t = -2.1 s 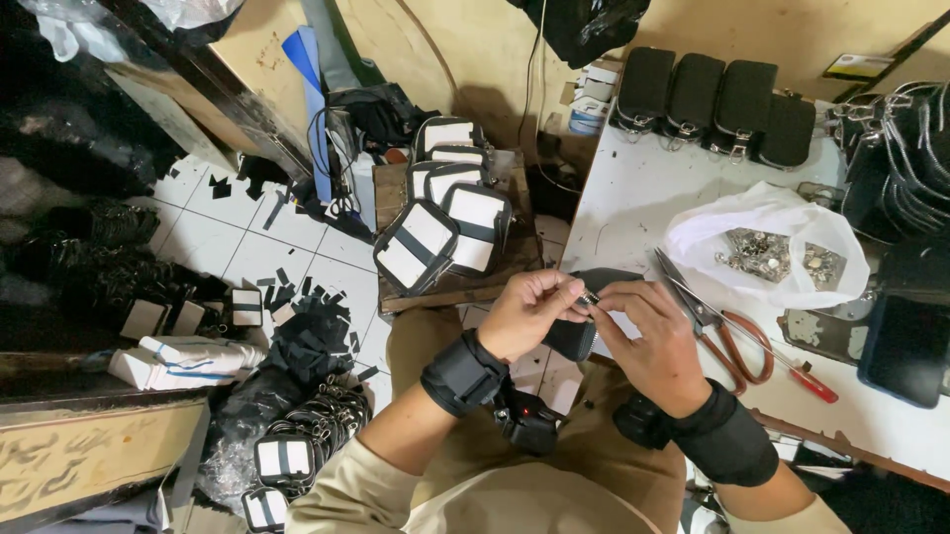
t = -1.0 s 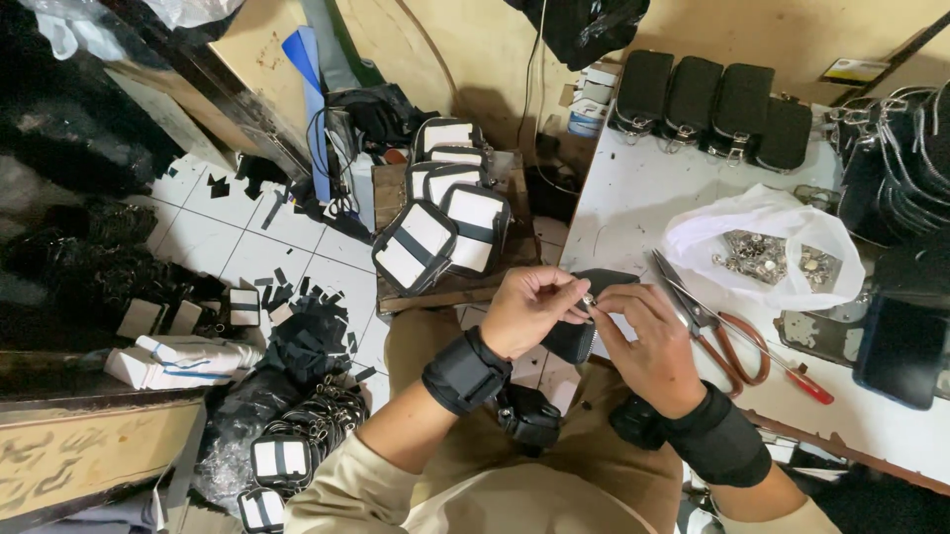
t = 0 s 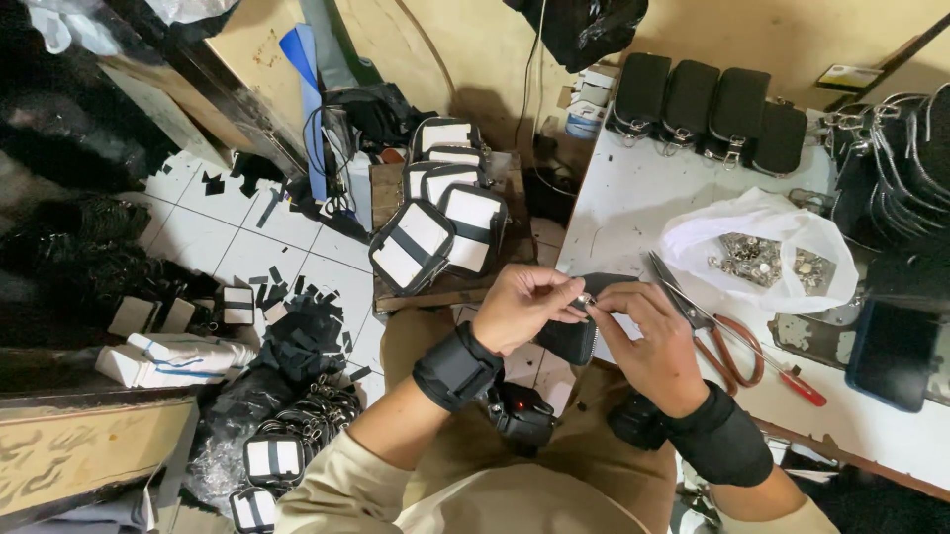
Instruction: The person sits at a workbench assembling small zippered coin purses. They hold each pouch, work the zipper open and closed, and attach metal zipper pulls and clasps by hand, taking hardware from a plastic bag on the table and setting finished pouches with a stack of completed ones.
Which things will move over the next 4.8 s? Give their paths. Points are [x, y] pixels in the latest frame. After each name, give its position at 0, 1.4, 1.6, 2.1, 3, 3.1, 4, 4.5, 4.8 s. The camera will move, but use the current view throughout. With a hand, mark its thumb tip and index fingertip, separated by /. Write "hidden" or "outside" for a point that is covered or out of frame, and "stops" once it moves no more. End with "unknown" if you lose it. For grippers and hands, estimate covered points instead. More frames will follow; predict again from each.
black zippered pouch: [579, 319] [580, 331] [584, 337] [589, 335] [572, 326] stops
red-handled screwdriver: [764, 355] [764, 355] [764, 355] [764, 355] hidden hidden hidden hidden [792, 307]
left hand: [586, 284]/[586, 292] [600, 276]/[593, 286] [600, 275]/[595, 285] [598, 273]/[602, 281] [591, 270]/[594, 276] [593, 271]/[595, 278] [590, 268]/[593, 274] [595, 272]/[594, 281] [598, 276]/[595, 288]
right hand: [596, 306]/[601, 309] [614, 326]/[631, 283] [603, 322]/[618, 298] [610, 302]/[613, 305] [701, 297]/[690, 280] [698, 295]/[695, 284] [697, 309]/[693, 285] [707, 295]/[686, 278] [666, 301]/[645, 288]

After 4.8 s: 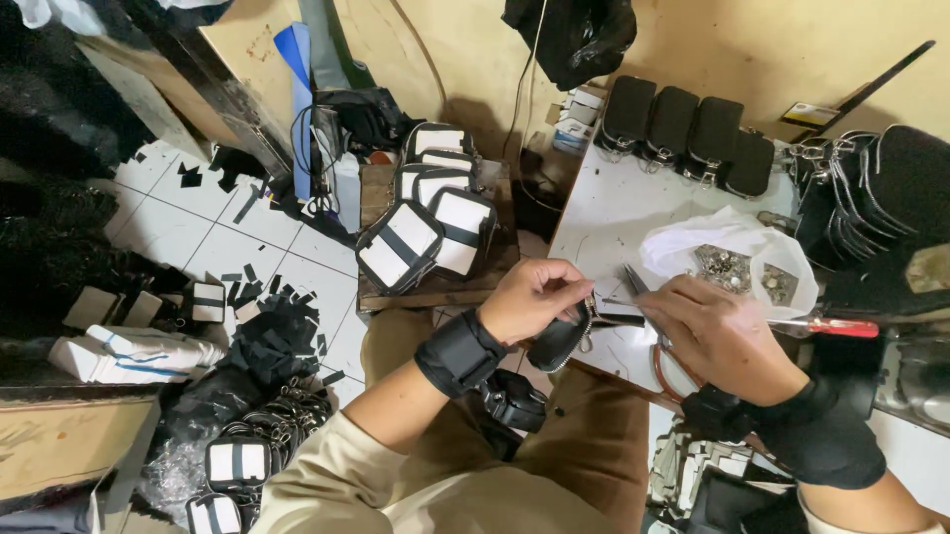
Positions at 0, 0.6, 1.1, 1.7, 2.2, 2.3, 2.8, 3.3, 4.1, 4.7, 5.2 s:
black zippered pouch: [561, 335] [566, 333] [562, 323] [561, 311] [568, 390] [571, 451] [536, 449] [543, 361] [561, 314] [573, 313] [582, 313]
red-handled screwdriver: [775, 322] [771, 307] [746, 319] [731, 318] [733, 329] [737, 332] [760, 352] [770, 350] [765, 320] [756, 301] [749, 306]
left hand: [592, 286]/[588, 298] [593, 294]/[589, 306] [563, 257]/[577, 279] [573, 264]/[564, 259] [591, 344]/[588, 338] [588, 451]/[608, 424] [515, 494]/[541, 458] [564, 377]/[565, 358] [571, 290]/[545, 264] [600, 280]/[562, 257] [607, 287]/[566, 264]
right hand: [657, 313]/[637, 300] [641, 328]/[614, 330] [616, 337]/[616, 343] [604, 347]/[607, 359] [614, 318]/[606, 317] [625, 317]/[620, 311] [650, 326]/[642, 321] [650, 327]/[638, 319] [627, 307]/[621, 295] [598, 298]/[637, 306] [597, 305]/[632, 314]

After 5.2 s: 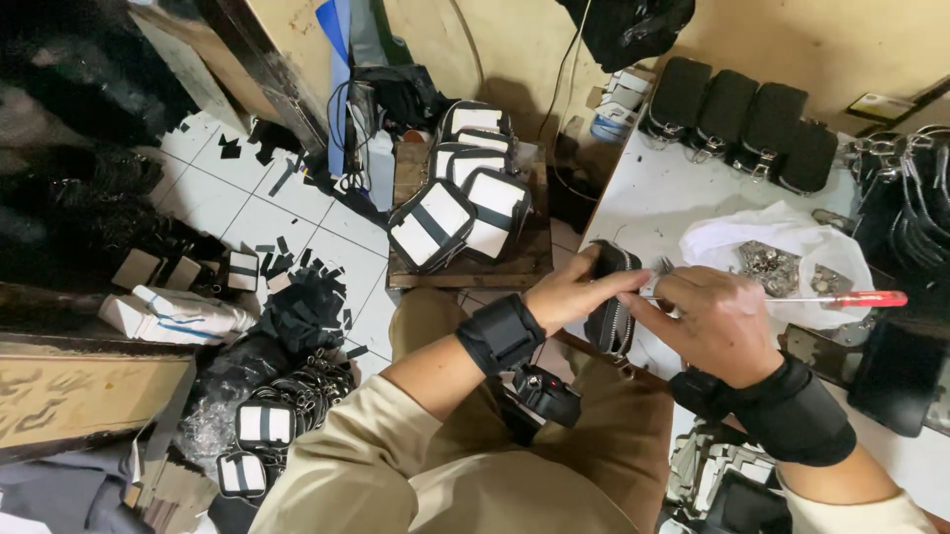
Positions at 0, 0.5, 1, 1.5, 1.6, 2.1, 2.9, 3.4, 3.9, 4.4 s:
black zippered pouch: [612, 300] [606, 270] [593, 266] [600, 262] [593, 255] [598, 255] [586, 214] [585, 230] [596, 255] [589, 251]
red-handled screwdriver: [794, 300] [789, 308] [740, 336] [772, 321] [769, 322] [813, 313] [813, 325] [823, 325] hidden hidden
left hand: [642, 273]/[597, 250] [643, 249]/[603, 253] [625, 244]/[610, 247] [638, 234]/[625, 238] [626, 226]/[612, 231] [634, 228]/[604, 229] [607, 181]/[598, 206] [598, 209]/[612, 216] [610, 248]/[609, 225] [601, 241]/[600, 227]
right hand: [629, 292]/[665, 303] [616, 317]/[663, 327] [635, 322]/[632, 315] [655, 314]/[669, 276] [661, 304]/[664, 283] [639, 299]/[646, 304] [631, 310]/[655, 314] [676, 304]/[686, 314] [700, 304]/[682, 276] [641, 305]/[637, 297]

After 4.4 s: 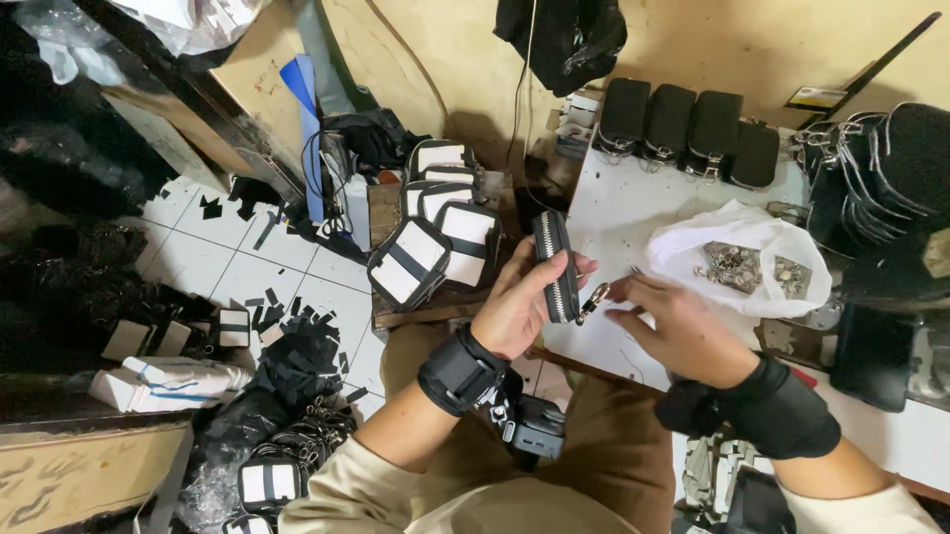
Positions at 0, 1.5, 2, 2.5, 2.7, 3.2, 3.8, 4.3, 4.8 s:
black zippered pouch: [555, 267] [553, 275] [578, 307] [561, 391] [539, 431] outside outside [412, 505] [482, 432]
left hand: [564, 256]/[564, 242] [556, 262]/[567, 250] [592, 362]/[592, 276] [574, 418]/[562, 335] [556, 466]/[546, 367] outside/[312, 499] outside/[248, 523] [414, 482]/[420, 448] [492, 422]/[484, 404]
right hand: [614, 313]/[609, 306] [579, 343]/[588, 329] [613, 326]/[612, 276] [580, 396]/[575, 322] [555, 435]/[547, 357] outside/[281, 508] outside/[242, 507] outside/[436, 430] [488, 495]/[494, 397]

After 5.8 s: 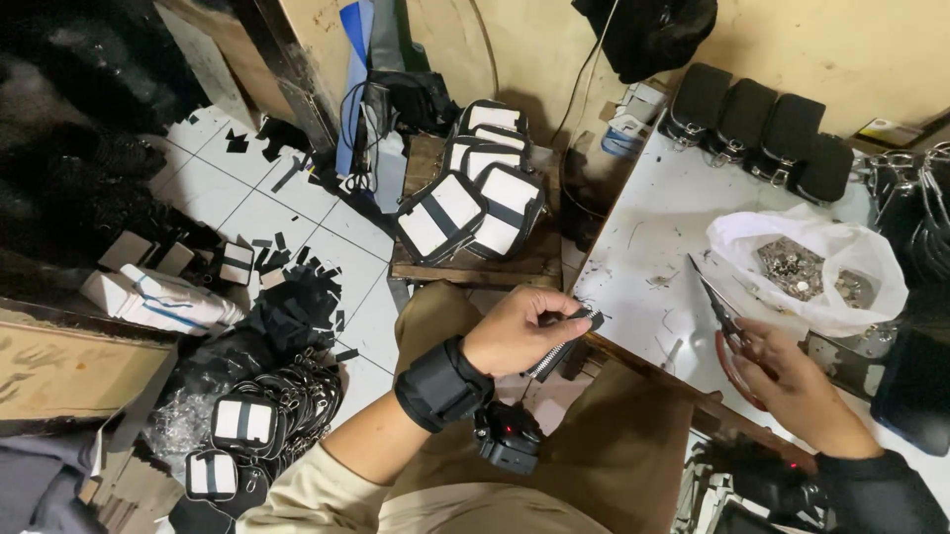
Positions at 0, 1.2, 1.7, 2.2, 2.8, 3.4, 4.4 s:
black zippered pouch: [561, 341] [557, 344] [557, 343] [555, 359] [556, 372] [564, 359] [633, 286]
scissors with reddish-brown handles: [732, 329] [650, 399] [650, 399] [653, 403] [655, 403] [671, 384] [752, 298]
left hand: [590, 324]/[589, 332] [589, 332]/[555, 348] [588, 332]/[564, 351] [593, 345]/[556, 357] [597, 356]/[569, 369] [602, 339]/[570, 347] [667, 256]/[667, 248]
right hand: [743, 363]/[735, 323] [649, 418]/[625, 393] [647, 413]/[622, 406] [639, 416]/[627, 408] [651, 421]/[631, 412] [652, 404]/[686, 402] [737, 304]/[740, 268]

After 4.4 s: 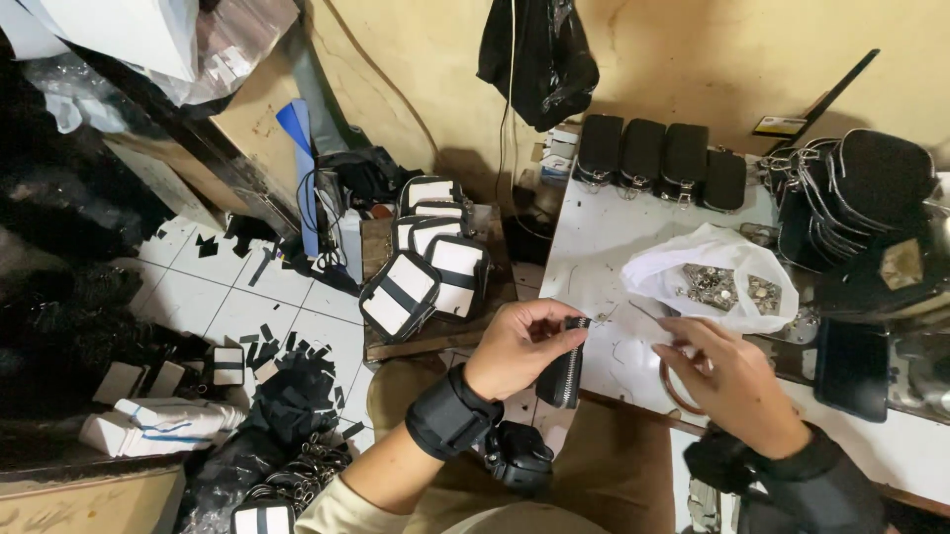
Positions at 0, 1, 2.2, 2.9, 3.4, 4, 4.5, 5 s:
black zippered pouch: [561, 368] [563, 352] [571, 339] [577, 361] [576, 368] [574, 367] [581, 362] [586, 356]
scissors with reddish-brown handles: [677, 347] [696, 356] stops
left hand: [585, 335]/[585, 325] [562, 309]/[569, 310] [571, 317]/[574, 307] [586, 329]/[589, 316] [584, 336]/[590, 322] [581, 329]/[585, 326] [577, 332]/[579, 330] [578, 335]/[581, 336]
right hand: [661, 360]/[659, 324] [610, 304]/[600, 310] [619, 311]/[613, 302] [598, 320]/[585, 304] [594, 325]/[581, 314] [590, 332]/[581, 321] [598, 340]/[593, 344] [598, 345]/[600, 353]

